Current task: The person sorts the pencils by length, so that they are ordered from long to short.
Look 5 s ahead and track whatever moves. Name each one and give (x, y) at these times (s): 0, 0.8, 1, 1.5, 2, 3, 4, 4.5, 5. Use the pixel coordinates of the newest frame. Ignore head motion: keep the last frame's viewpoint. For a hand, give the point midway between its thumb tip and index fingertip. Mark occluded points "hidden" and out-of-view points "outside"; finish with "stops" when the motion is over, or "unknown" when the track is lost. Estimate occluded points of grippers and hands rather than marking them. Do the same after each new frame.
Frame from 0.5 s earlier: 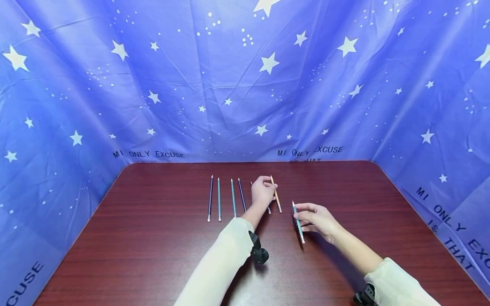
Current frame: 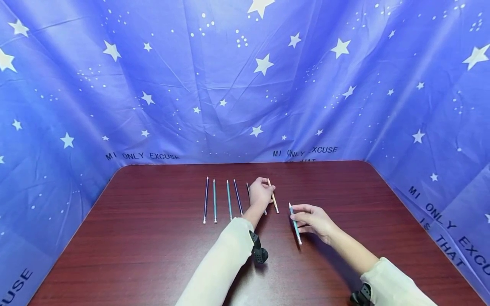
light blue pencil: (296, 224) (294, 221) (294, 218) (297, 210) (294, 203) (287, 196) (283, 196) stops
left hand: (276, 185) (274, 188) (275, 189) (277, 193) stops
right hand: (296, 214) (295, 211) (295, 209) (298, 201) (297, 195) (290, 188) (284, 189) stops

